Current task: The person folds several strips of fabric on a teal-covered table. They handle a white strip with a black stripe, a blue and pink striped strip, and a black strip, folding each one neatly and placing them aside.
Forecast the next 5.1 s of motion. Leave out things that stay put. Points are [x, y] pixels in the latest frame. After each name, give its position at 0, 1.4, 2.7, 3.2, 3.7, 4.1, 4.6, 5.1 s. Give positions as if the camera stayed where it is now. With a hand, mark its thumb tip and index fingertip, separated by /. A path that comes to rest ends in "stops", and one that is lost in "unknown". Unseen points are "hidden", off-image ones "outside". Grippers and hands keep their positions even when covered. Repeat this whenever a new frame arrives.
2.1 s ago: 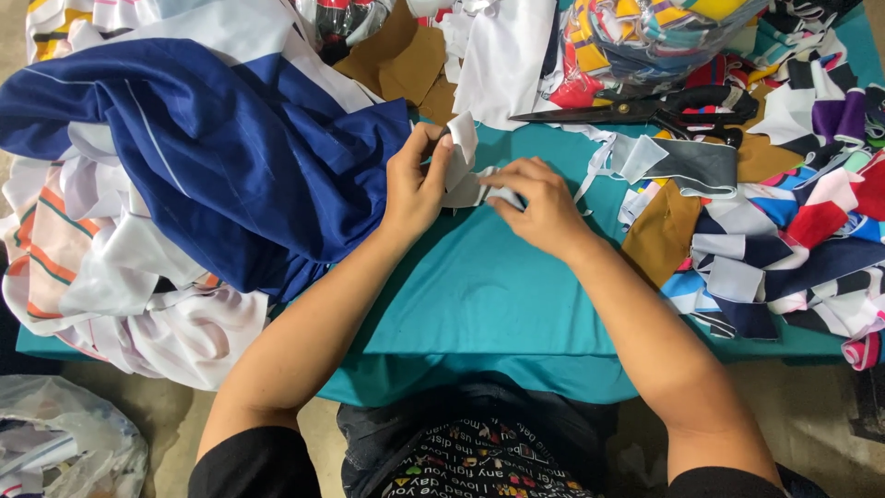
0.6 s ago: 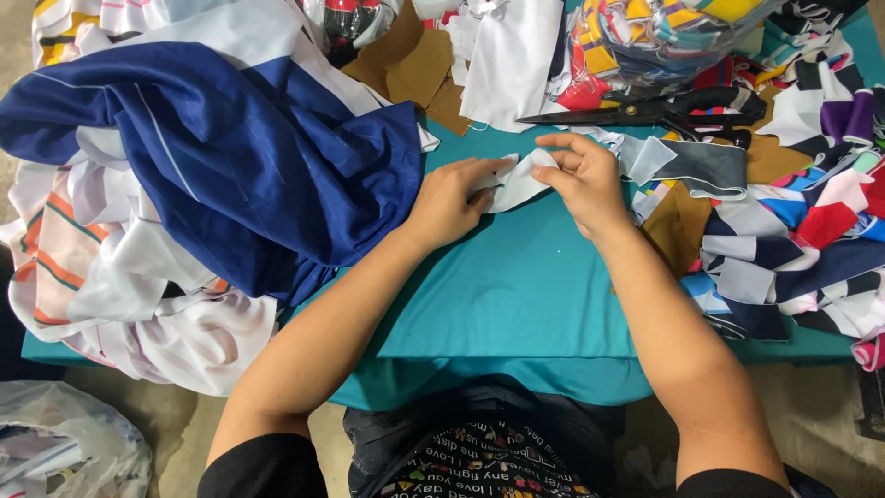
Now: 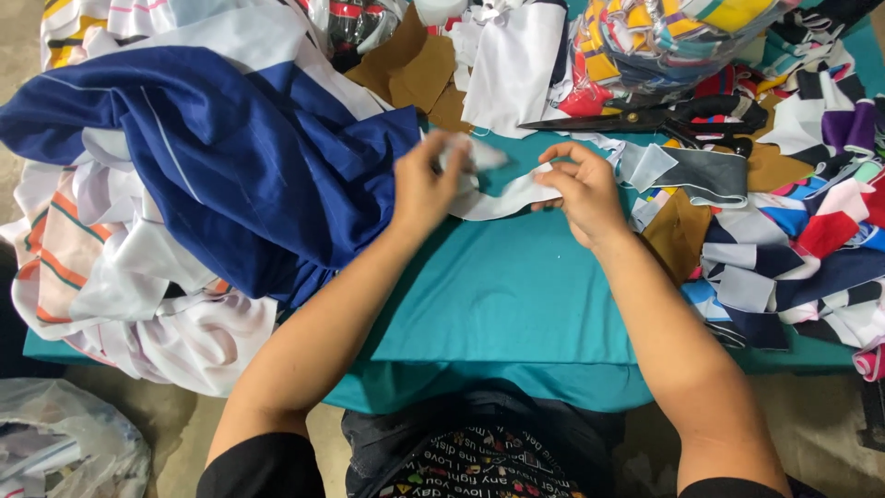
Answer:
left hand: [464, 151]/[469, 151] [476, 166]/[481, 161] [490, 174]/[490, 171] [486, 169]/[489, 168] [493, 175]/[490, 172] [496, 176]/[501, 172] [502, 175]/[510, 175] [500, 169]/[509, 165]
right hand: [540, 175]/[542, 161] [530, 183]/[525, 176] [510, 197]/[505, 183] [516, 179]/[507, 175] [507, 193]/[502, 184] [516, 175]/[510, 179] [512, 174]/[516, 183] [510, 173]/[510, 176]

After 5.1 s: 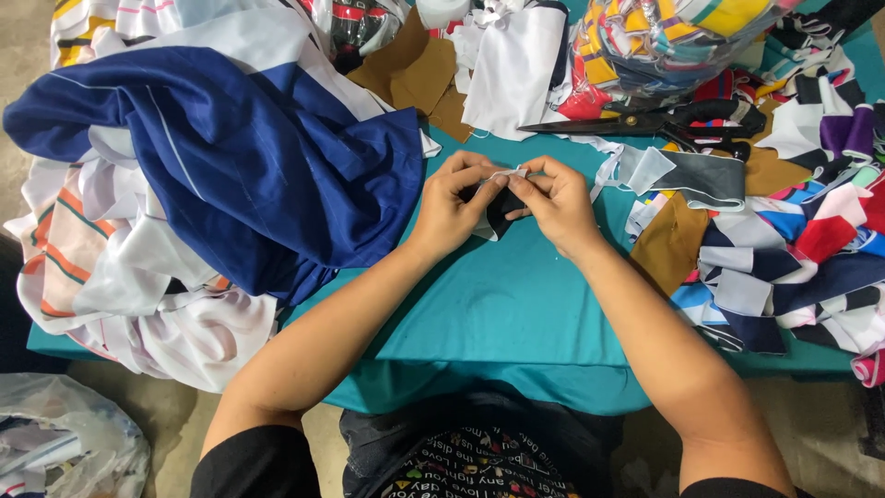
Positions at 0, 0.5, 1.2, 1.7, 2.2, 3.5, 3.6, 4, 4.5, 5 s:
black and white fabric strip: [499, 205] [500, 205] [498, 209] [503, 217] [493, 220] [517, 266] [520, 268] [511, 268] [510, 266] [521, 262]
left hand: [501, 173]/[510, 169] [501, 175]/[504, 173] [500, 176]/[497, 183] [502, 178]/[498, 176] [489, 183]/[482, 179] [414, 233]/[414, 232] [413, 233]/[413, 232] [410, 233]/[409, 232] [406, 229]/[405, 228] [414, 232]/[413, 232]
right hand: [512, 177]/[512, 180] [510, 177]/[507, 177] [501, 195]/[500, 191] [511, 181]/[508, 191] [504, 193]/[506, 182] [592, 278]/[586, 267] [601, 272]/[594, 261] [600, 287]/[594, 267] [606, 287]/[601, 272] [636, 271]/[629, 270]

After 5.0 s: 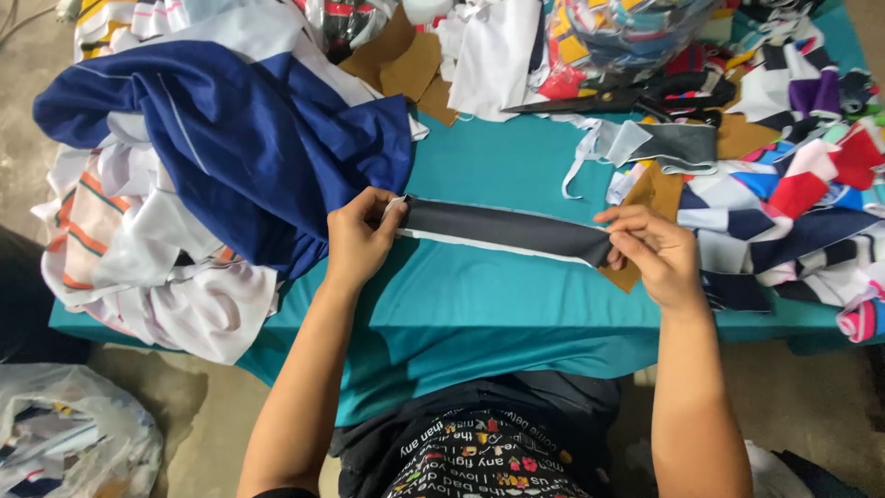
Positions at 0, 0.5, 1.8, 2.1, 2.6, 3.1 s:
black and white fabric strip: [503, 231] [494, 233] [493, 225] [500, 223] [491, 226] [519, 193]
left hand: [401, 207]/[400, 206] [399, 207]/[396, 205] [390, 206]/[390, 205] [398, 212]/[398, 212] [400, 215]/[400, 215] [421, 179]/[419, 185]
right hand: [613, 234]/[607, 234] [590, 240]/[587, 229] [595, 229]/[606, 230] [606, 213]/[610, 205] [584, 222]/[588, 202] [619, 181]/[617, 173]

